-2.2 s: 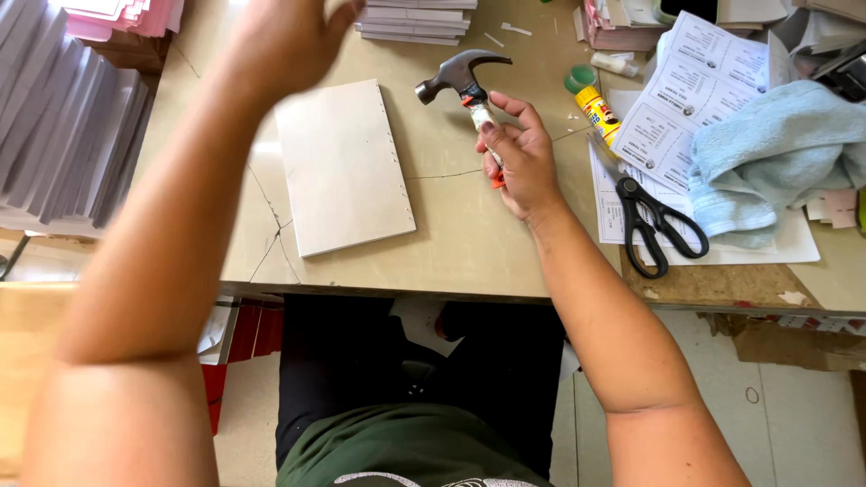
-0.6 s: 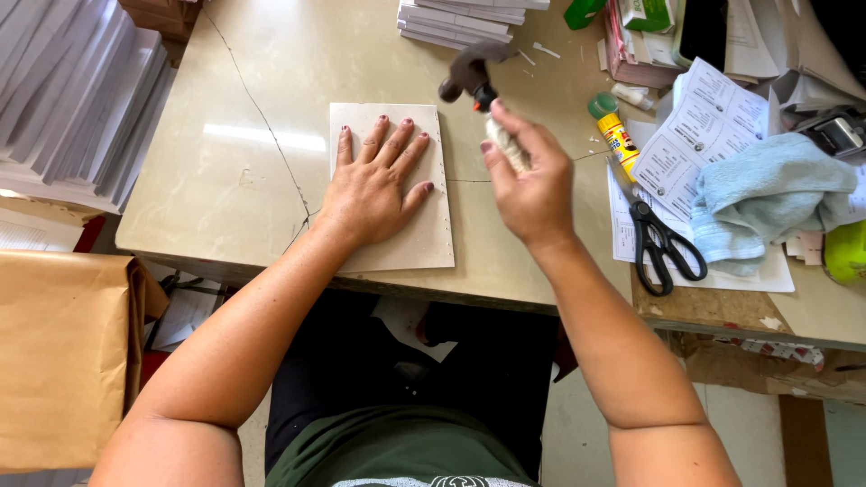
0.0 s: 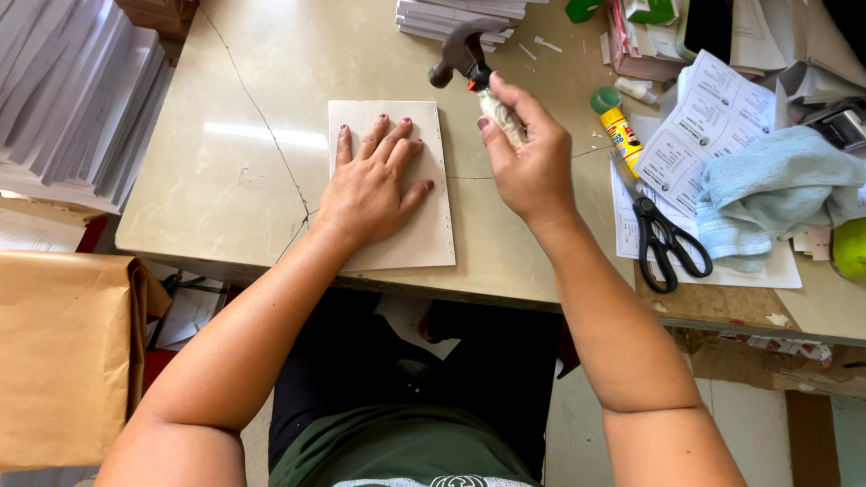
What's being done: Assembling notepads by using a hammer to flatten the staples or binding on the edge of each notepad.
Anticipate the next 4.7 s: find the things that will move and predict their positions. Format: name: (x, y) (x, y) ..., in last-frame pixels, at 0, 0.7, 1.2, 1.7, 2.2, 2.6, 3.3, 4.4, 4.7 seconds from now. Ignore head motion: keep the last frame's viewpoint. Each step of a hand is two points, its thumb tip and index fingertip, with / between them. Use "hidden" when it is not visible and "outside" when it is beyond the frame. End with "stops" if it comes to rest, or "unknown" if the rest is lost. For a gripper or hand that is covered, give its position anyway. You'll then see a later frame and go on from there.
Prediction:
claw hammer with wrapped handle: (482, 87) (471, 118) (484, 120) (475, 131) (490, 144) (502, 179) (495, 157) (489, 200) (482, 203)
left hand: (430, 182)/(418, 147) (431, 180)/(421, 149) (432, 182)/(421, 150) (432, 181)/(419, 152) (432, 181)/(418, 152) (432, 182)/(418, 153) (428, 187)/(419, 151) (436, 249)/(417, 187) (437, 248)/(418, 186)
right hand: (481, 124)/(487, 85) (481, 148)/(478, 116) (485, 160)/(488, 127) (485, 162)/(485, 131) (494, 186)/(497, 151) (499, 223)/(505, 190) (491, 203)/(498, 167) (494, 240)/(498, 211) (488, 242)/(491, 211)

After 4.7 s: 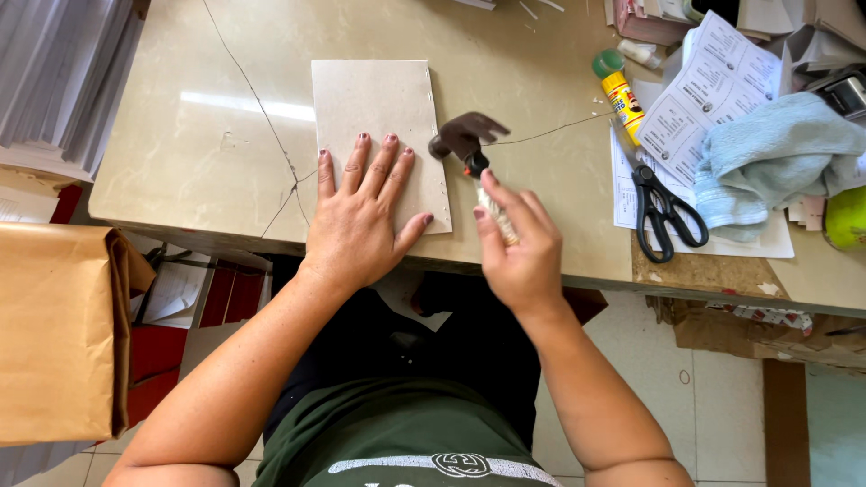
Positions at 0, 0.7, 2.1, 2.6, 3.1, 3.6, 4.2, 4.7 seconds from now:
claw hammer with wrapped handle: (478, 169) (489, 158) (518, 217) (493, 201) (512, 194) (488, 221) (541, 272) (492, 234)
left hand: (430, 218)/(410, 153) (431, 220)/(410, 154) (440, 232)/(410, 153) (438, 232)/(411, 151) (439, 231)/(410, 152) (444, 243)/(411, 152) stops
right hand: (484, 210)/(488, 177) (495, 194)/(493, 158) (514, 265)/(524, 235) (508, 243)/(514, 214) (520, 243)/(526, 208) (503, 261)/(505, 230) (531, 317)/(549, 292) (500, 277)/(508, 250)

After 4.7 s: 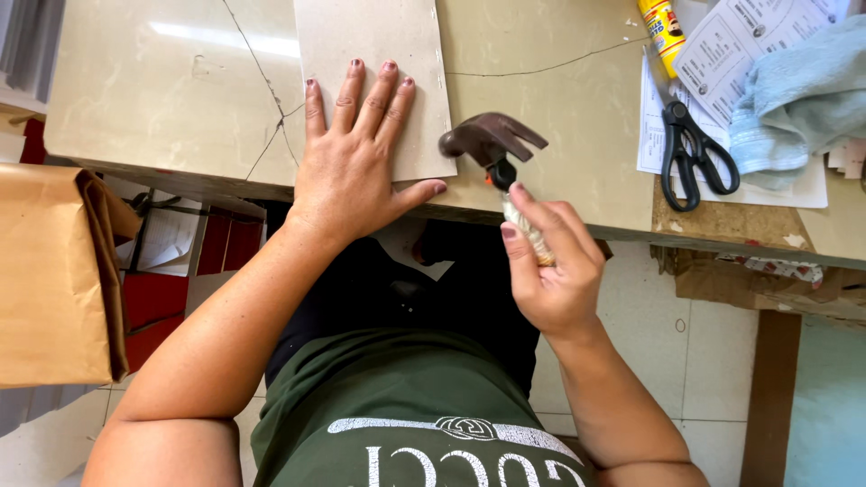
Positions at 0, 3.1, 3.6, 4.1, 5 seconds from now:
claw hammer with wrapped handle: (503, 177) (587, 73) (585, 71) (579, 70) outside
stapled notepad with gray backing: hidden hidden hidden (366, 86) (384, 103)
right hand: (510, 226)/(521, 196) (583, 114)/(589, 89) (582, 111)/(593, 74) (579, 110)/(590, 75) (522, 18)/outside

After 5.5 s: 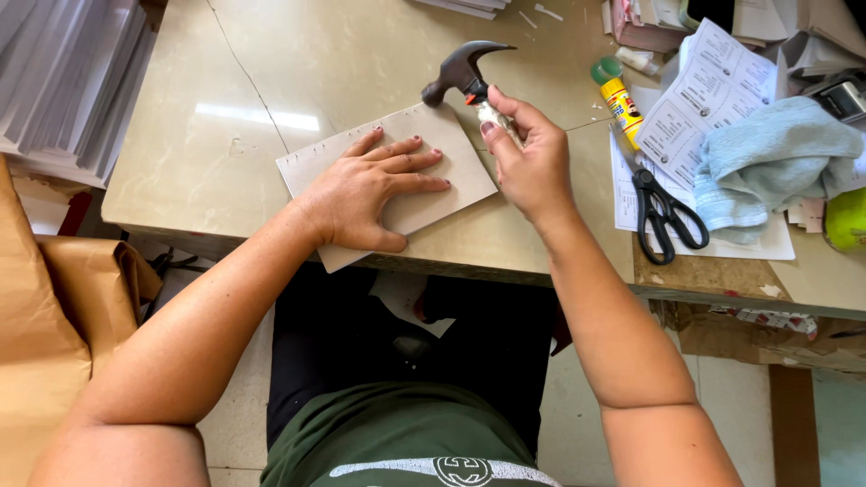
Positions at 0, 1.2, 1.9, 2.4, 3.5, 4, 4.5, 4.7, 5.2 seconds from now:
claw hammer with wrapped handle: (479, 99) (456, 101) (436, 103) (450, 100) (417, 100) (416, 108) (396, 117) (406, 113) (374, 127)
left hand: (397, 246)/(449, 184) (399, 243)/(450, 182) (400, 245)/(449, 183) (410, 266)/(422, 196) (394, 258)/(399, 194) stops
right hand: (486, 125)/(489, 90) (465, 128)/(467, 96) (449, 140)/(438, 106) (454, 140)/(451, 107) (429, 141)/(428, 113) (432, 141)/(426, 110) (407, 151)/(400, 124) (417, 146)/(415, 114) (384, 162)/(375, 136)

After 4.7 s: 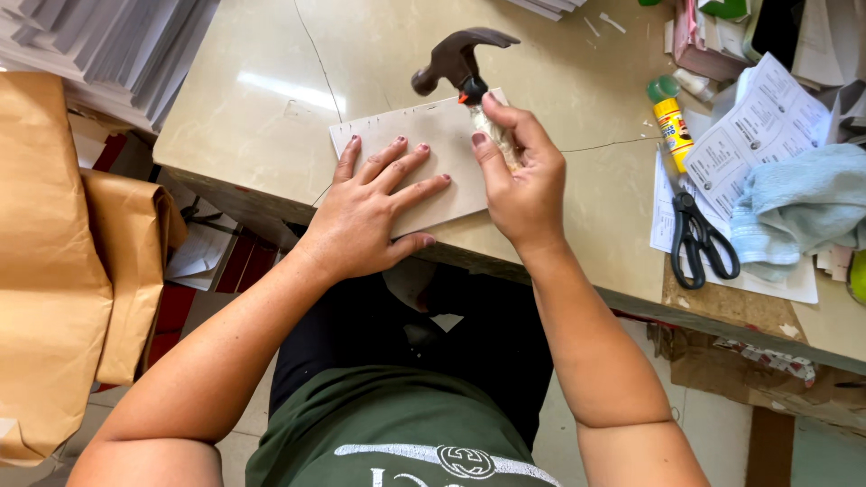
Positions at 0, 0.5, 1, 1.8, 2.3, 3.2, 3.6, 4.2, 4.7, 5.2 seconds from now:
claw hammer with wrapped handle: (475, 96) (442, 105) (440, 105) (444, 104) (475, 101) (474, 90) (478, 74) (464, 91) (415, 96) (439, 90)
stapled notepad with gray backing: (428, 165) (428, 164) (428, 164) (430, 164) (473, 152) stops
left hand: (435, 245)/(446, 180) (434, 246)/(446, 180) (432, 244)/(445, 180) (423, 248)/(433, 179) (462, 224)/(468, 169) (465, 219)/(474, 166) (465, 217)/(472, 166) (465, 217)/(472, 164) (463, 214)/(458, 159) (465, 215)/(463, 162)
right hand: (479, 131)/(484, 98) (444, 142)/(442, 114) (446, 139)/(442, 115) (451, 139)/(445, 112) (483, 131)/(487, 97) (482, 121)/(480, 87) (485, 120)/(486, 81) (469, 131)/(471, 97) (429, 137)/(417, 97) (449, 131)/(444, 98)

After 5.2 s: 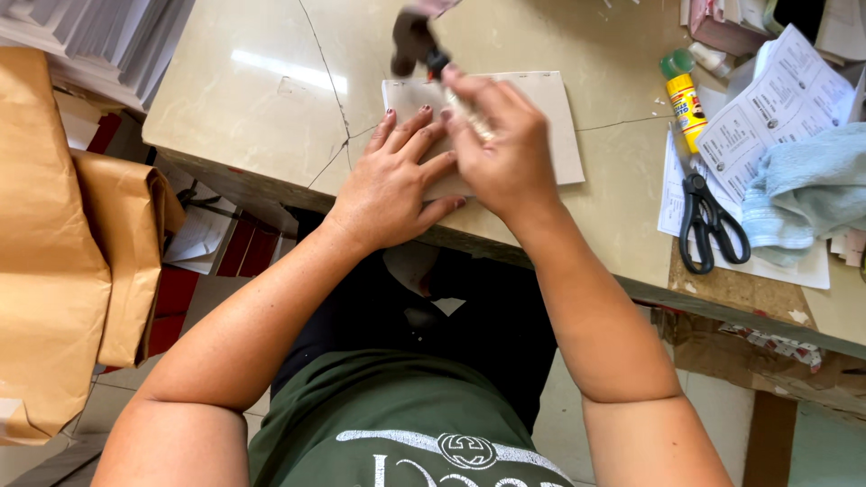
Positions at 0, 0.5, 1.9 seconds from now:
claw hammer with wrapped handle: (440, 68) (447, 46) (607, 86)
stapled notepad with gray backing: (480, 133) (480, 134) (372, 83)
right hand: (450, 111)/(445, 76) (455, 97)/(455, 58) (611, 109)/(623, 87)

